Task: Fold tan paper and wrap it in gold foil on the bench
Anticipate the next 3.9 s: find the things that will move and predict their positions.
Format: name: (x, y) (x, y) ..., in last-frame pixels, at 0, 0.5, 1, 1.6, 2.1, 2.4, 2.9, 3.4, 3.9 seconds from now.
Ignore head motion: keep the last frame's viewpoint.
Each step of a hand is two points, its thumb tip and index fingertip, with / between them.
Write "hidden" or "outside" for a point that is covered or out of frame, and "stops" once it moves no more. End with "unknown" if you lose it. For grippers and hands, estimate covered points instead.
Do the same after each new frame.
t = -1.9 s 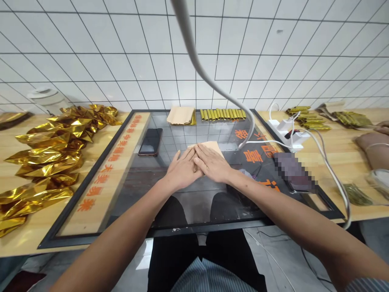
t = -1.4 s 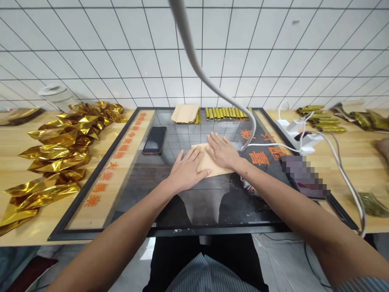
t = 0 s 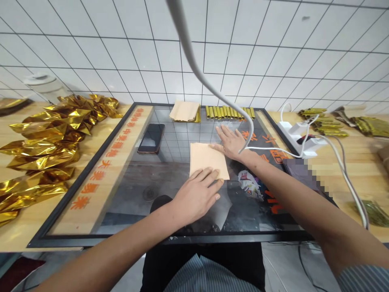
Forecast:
left hand: (219, 194)/(223, 182) (219, 194)/(223, 182) (219, 194)/(223, 182) (220, 194)/(224, 181) (207, 169)/(211, 164) (217, 171)/(212, 163) (217, 171)/(211, 162) (213, 165)/(211, 159) (207, 153)/(209, 154)
right hand: (212, 144)/(217, 128) (215, 151)/(218, 133) (215, 145)/(219, 130) (214, 151)/(214, 132) (224, 146)/(220, 137) (219, 152)/(221, 151) (216, 154)/(219, 156) (219, 156)/(214, 148) (214, 154)/(213, 151)

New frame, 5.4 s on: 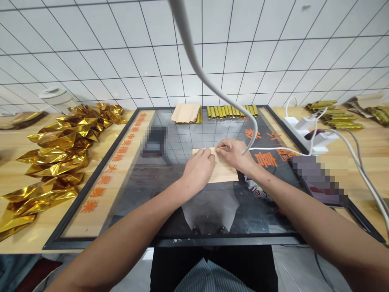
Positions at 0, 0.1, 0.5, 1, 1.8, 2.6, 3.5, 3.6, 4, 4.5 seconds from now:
left hand: (214, 162)/(211, 164) (214, 162)/(211, 164) (214, 164)/(213, 162) (215, 168)/(215, 158) (214, 171)/(210, 152) (210, 174)/(200, 153) (216, 195)/(220, 174) (217, 195)/(220, 174) (214, 201)/(213, 179) (207, 202)/(208, 181)
right hand: (219, 150)/(218, 150) (219, 149)/(218, 150) (222, 146)/(217, 141) (213, 158)/(204, 149) (208, 163)/(206, 150) (224, 171)/(221, 155) (207, 191)/(205, 166) (209, 193)/(208, 169) (231, 195)/(224, 175) (215, 200)/(215, 172)

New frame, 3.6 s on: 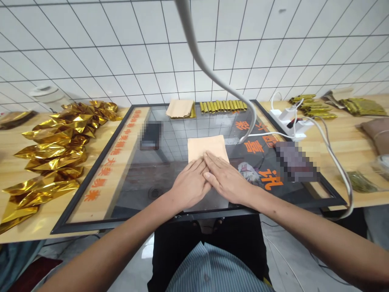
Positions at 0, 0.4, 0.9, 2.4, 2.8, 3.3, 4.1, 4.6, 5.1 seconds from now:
left hand: (211, 179)/(213, 161) (208, 184)/(207, 166) (202, 185)/(202, 168) (213, 184)/(212, 171) (234, 185)/(230, 168) stops
right hand: (204, 176)/(202, 157) (223, 178)/(217, 162) (209, 181)/(208, 159) (209, 138)/(210, 125) (209, 138)/(211, 124) (209, 131)/(211, 119) (215, 145)/(218, 128) (214, 133)/(217, 121) (210, 144)/(214, 129)

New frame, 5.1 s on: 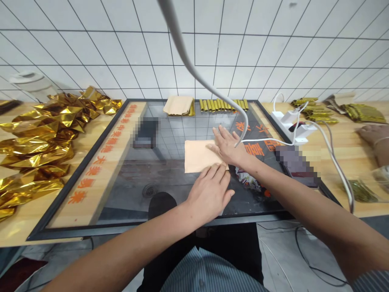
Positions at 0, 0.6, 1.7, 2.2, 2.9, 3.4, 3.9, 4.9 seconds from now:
left hand: (234, 191)/(228, 172) (234, 191)/(228, 173) (213, 158)/(212, 145) (193, 162)/(191, 149) (193, 163)/(193, 149) (186, 169)/(188, 156) (197, 168)/(199, 166) (189, 165)/(191, 166)
right hand: (209, 145)/(214, 129) (210, 127)/(209, 117) (209, 138)/(210, 125) (209, 138)/(210, 126) (209, 137)/(210, 126) (209, 137)/(210, 126) (210, 135)/(208, 128) (211, 158)/(214, 165)

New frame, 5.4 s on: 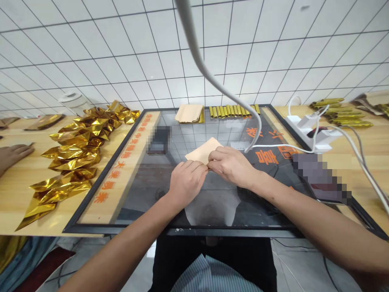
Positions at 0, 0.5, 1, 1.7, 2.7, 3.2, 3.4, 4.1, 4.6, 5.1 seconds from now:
tan paper sheet: (206, 157) (203, 152) (200, 152) (200, 150) (198, 152) (199, 152) (201, 152) (202, 150) (202, 154) (203, 161)
left hand: (204, 168)/(205, 172) (203, 167)/(204, 170) (200, 165)/(201, 170) (194, 162)/(196, 165) (202, 167)/(201, 171) (205, 166)/(203, 170) (204, 166)/(203, 169) (199, 164)/(201, 163) (200, 166)/(199, 170) (205, 163)/(206, 162)
right hand: (210, 165)/(212, 170) (212, 163)/(207, 167) (211, 164)/(205, 166) (213, 161)/(209, 163) (221, 155)/(215, 155) (214, 161)/(212, 164) (210, 164)/(212, 168) (215, 161)/(212, 165) (220, 162)/(215, 166) (224, 155)/(217, 158)

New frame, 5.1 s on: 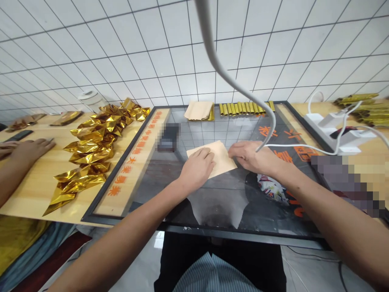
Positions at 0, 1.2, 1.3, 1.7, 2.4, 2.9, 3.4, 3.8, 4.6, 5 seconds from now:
tan paper sheet: (212, 160) (217, 160) (218, 159) (218, 158) (218, 159) (218, 158) (218, 159) (225, 160) (223, 159) (219, 159)
left hand: (215, 162)/(215, 161) (223, 162)/(220, 149) (221, 160)/(219, 148) (221, 160)/(219, 147) (220, 161)/(218, 148) (220, 164)/(214, 148) (214, 162)/(209, 149) (217, 163)/(213, 147) (213, 160)/(211, 148) (214, 164)/(210, 149)
right hand: (235, 154)/(227, 158) (222, 154)/(222, 143) (223, 154)/(222, 142) (222, 154)/(221, 142) (222, 155)/(222, 143) (229, 156)/(229, 144) (231, 156)/(230, 144) (207, 158)/(209, 144) (230, 138)/(231, 129) (213, 159)/(212, 146)

